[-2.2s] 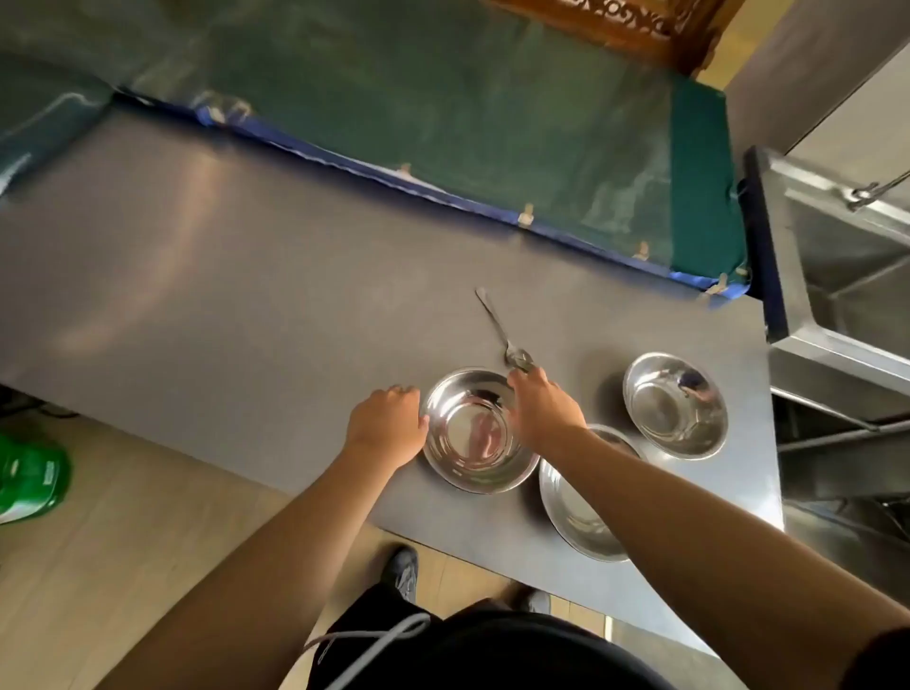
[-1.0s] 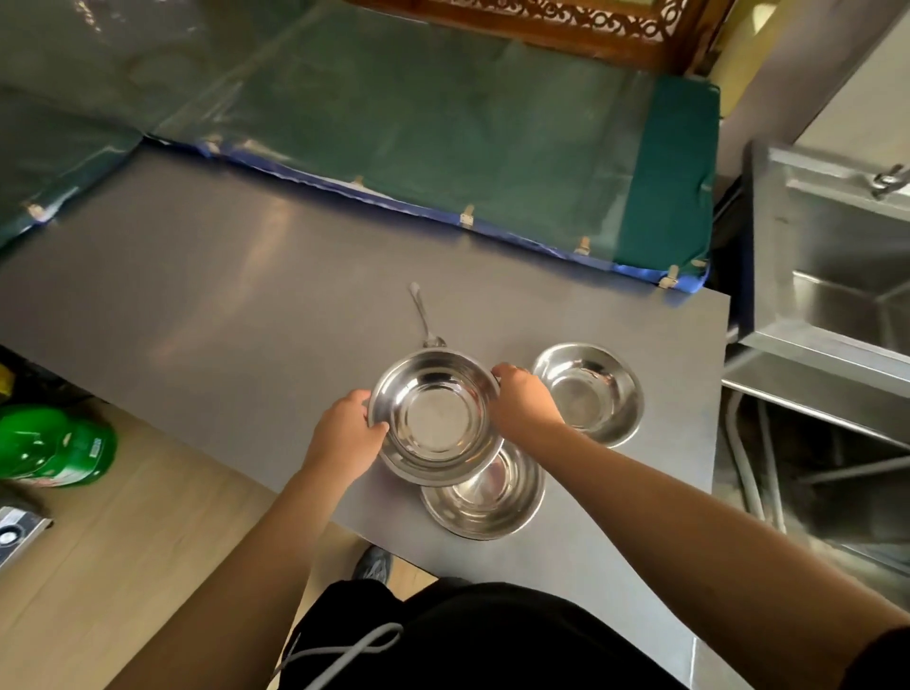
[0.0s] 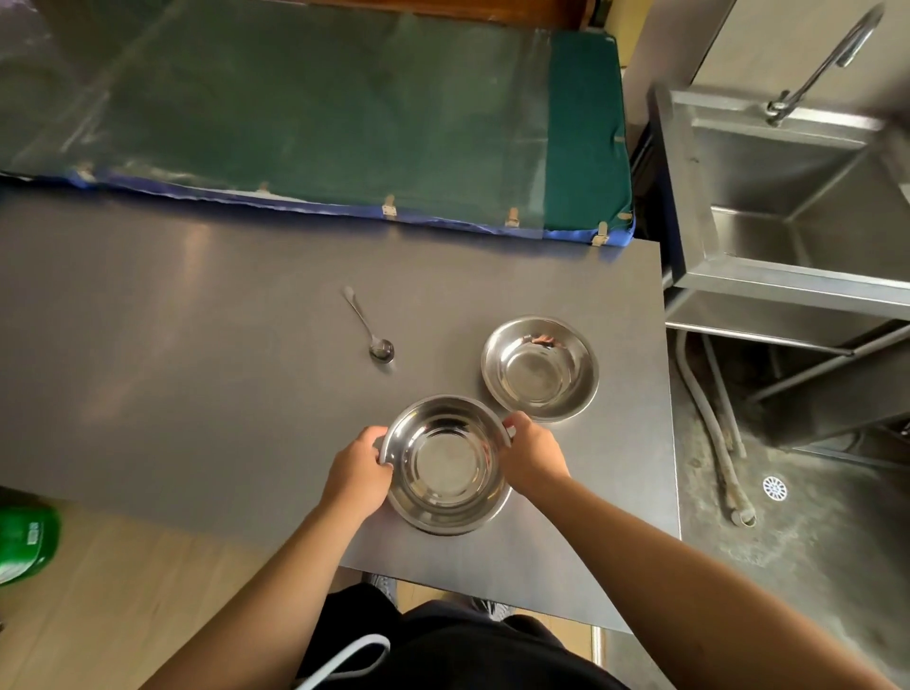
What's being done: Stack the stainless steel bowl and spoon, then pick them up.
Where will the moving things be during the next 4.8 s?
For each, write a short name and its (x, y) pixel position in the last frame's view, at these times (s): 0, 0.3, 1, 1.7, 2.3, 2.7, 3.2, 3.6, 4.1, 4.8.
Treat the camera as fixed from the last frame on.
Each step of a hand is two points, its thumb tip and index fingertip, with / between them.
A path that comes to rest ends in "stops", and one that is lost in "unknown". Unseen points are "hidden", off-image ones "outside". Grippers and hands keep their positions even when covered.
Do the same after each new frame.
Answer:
stainless steel bowl: (446, 462) (435, 433) (495, 363) (537, 361) (534, 368) (495, 362) (466, 365) (458, 367) (430, 364) (425, 366)
metal spoon: (368, 329) (368, 329) (368, 329) (368, 329) (368, 329) (368, 329) (367, 332) (342, 328) (351, 306) (404, 335)
left hand: (382, 462)/(390, 434) (370, 433)/(383, 401) (437, 353)/(447, 330) (487, 351)/(493, 331) (478, 341)/(478, 330) (387, 316)/(397, 307) (354, 341)/(363, 333) (330, 332)/(331, 333) (354, 329)/(354, 329) (400, 371)/(410, 378)
right hand: (500, 439)/(501, 427) (495, 414)/(496, 401) (559, 355)/(553, 340) (591, 345)/(597, 346) (584, 353)/(589, 355) (545, 351)/(551, 352) (518, 365)/(523, 359) (509, 372)/(514, 366) (478, 372)/(488, 363) (467, 390)/(483, 371)

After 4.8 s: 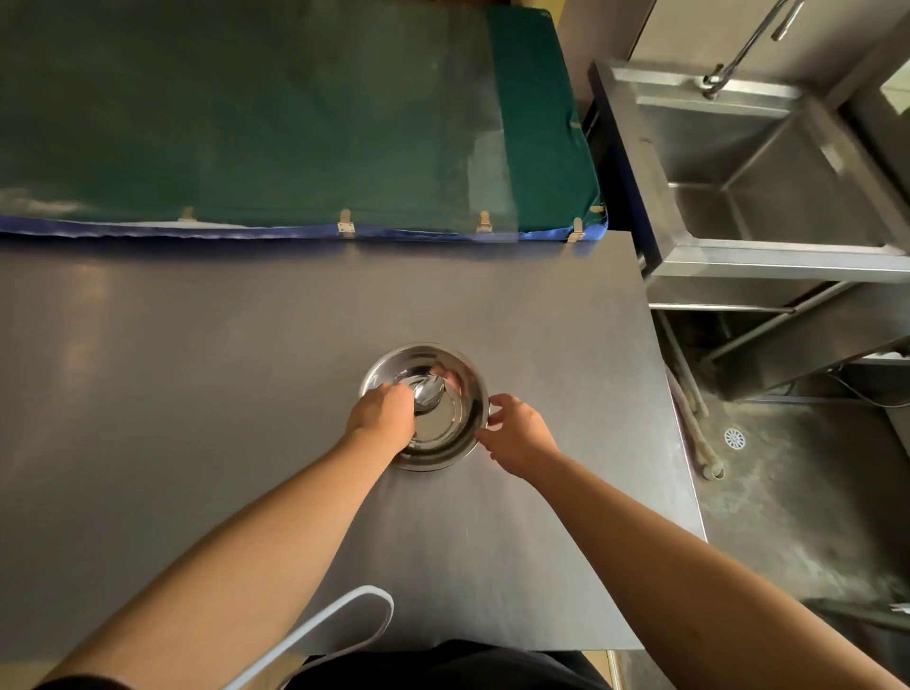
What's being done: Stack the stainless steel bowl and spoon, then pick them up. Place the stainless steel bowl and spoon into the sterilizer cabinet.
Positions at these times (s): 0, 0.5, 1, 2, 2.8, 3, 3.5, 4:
stainless steel bowl: (425, 407) (426, 405) (423, 405) (474, 399) outside outside hidden hidden
left hand: (398, 418)/(410, 422) (402, 398)/(401, 390) (362, 403)/(348, 367) (405, 384)/(417, 356) outside outside unknown
right hand: (478, 429)/(488, 402) (476, 424)/(491, 396) (479, 423)/(484, 385) (542, 446)/(545, 413) outside outside unknown

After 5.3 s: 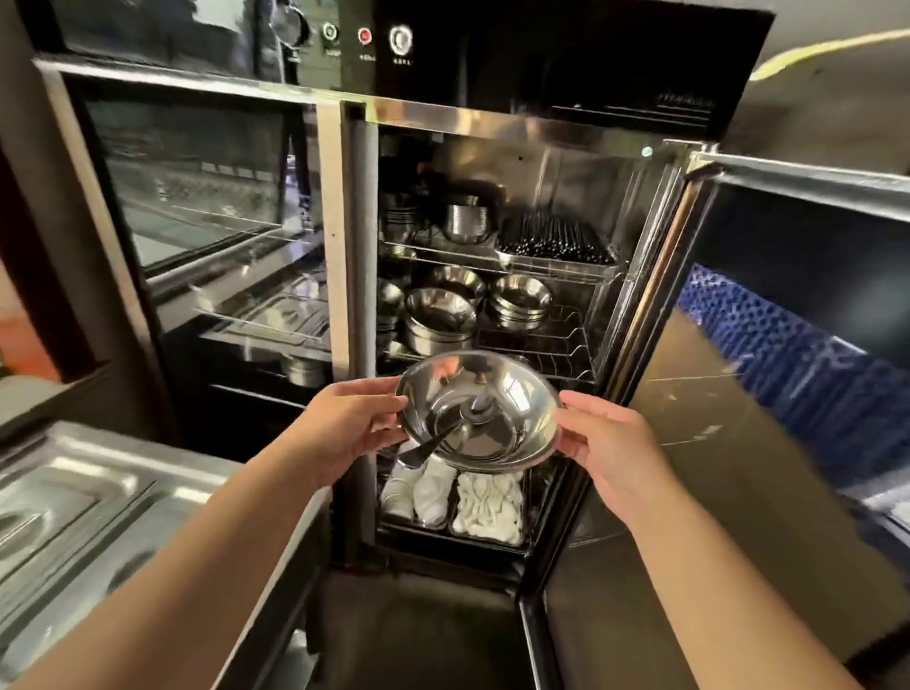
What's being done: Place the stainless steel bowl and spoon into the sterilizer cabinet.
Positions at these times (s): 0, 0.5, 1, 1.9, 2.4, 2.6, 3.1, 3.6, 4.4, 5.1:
stainless steel bowl: (479, 410) (505, 347) (532, 327) (537, 342) stops
metal spoon: (451, 428) (451, 428) (451, 428) (451, 428) (451, 428) (532, 316) (519, 335) (523, 312) (502, 391) (490, 397)
left hand: (403, 408)/(406, 390) (457, 331)/(464, 330) (497, 320)/(499, 324) (513, 335)/(508, 340) (505, 346)/(501, 340) (495, 364)/(492, 346) (477, 390)/(470, 356) (470, 392)/(469, 357) stops
right hand: (552, 417)/(558, 400) (569, 356)/(566, 350) (566, 324)/(566, 327) (567, 342)/(566, 348) (564, 342)/(566, 345) (545, 345)/(544, 339) (522, 359)/(513, 360) (522, 323)/(519, 322) (504, 398)/(497, 393) (495, 407)/(488, 401)

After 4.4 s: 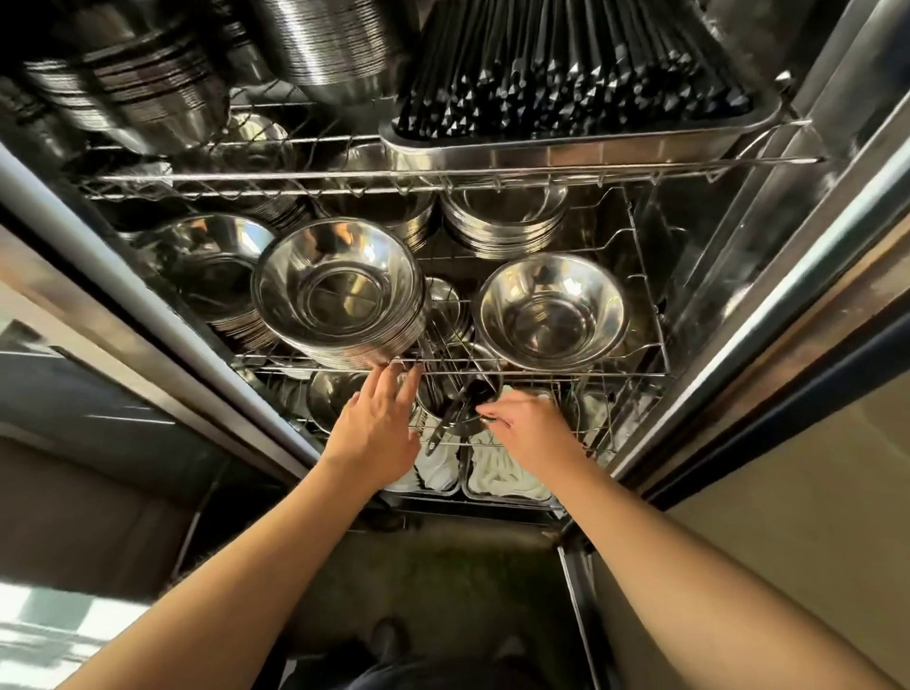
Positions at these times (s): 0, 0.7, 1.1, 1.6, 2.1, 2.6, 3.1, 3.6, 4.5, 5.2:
stainless steel bowl: (550, 312) (550, 312) (550, 312) (550, 312) (550, 312) (545, 307) (539, 308) (508, 314) (503, 312) (498, 316)
metal spoon: (482, 417) (472, 420) (484, 442) hidden hidden hidden hidden hidden hidden hidden
left hand: (419, 427)/(412, 356) (423, 430)/(412, 356) (427, 429)/(413, 355) (430, 431)/(413, 356) (446, 409)/(422, 365) (531, 364)/(506, 294) (528, 362)/(498, 299) (489, 368)/(474, 315) (491, 368)/(471, 313) (393, 435)/(388, 373)
right hand: (490, 416)/(478, 405) (481, 415)/(468, 404) (503, 425)/(474, 412) (479, 429)/(471, 409) (504, 402)/(500, 391) (541, 359)/(591, 285) (536, 369)/(592, 295) (514, 373)/(550, 306) (506, 373)/(556, 304) (485, 423)/(503, 367)

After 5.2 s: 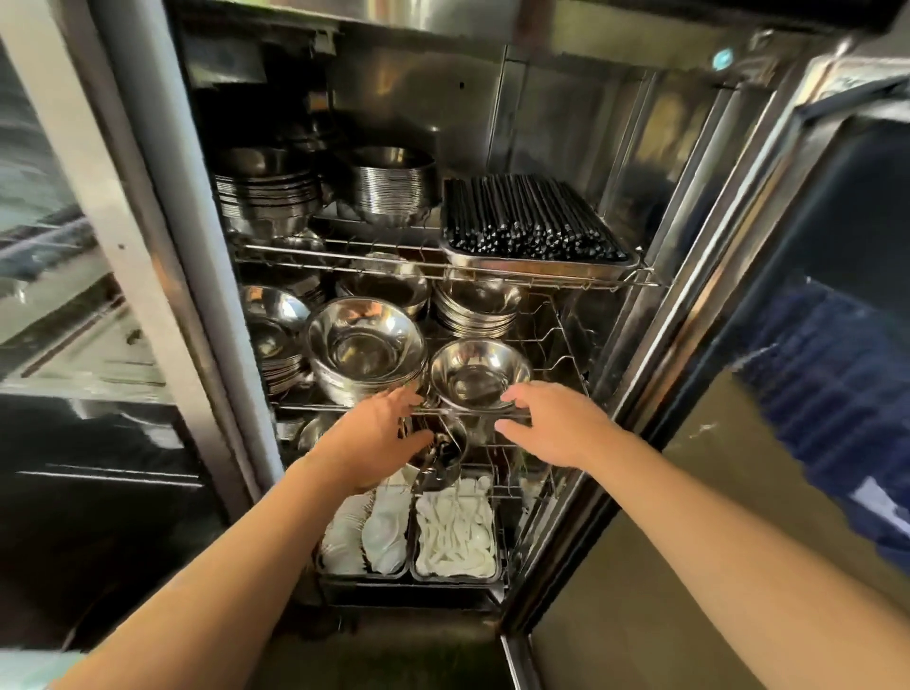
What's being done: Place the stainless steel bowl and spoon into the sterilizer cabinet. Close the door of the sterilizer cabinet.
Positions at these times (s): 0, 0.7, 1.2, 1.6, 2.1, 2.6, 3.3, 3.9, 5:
glass sterilizer cabinet door: (761, 441) (761, 441) (826, 563) (717, 563) (587, 530) (499, 486) (501, 376) (504, 353) (494, 333)
left hand: (432, 432)/(422, 395) outside unknown

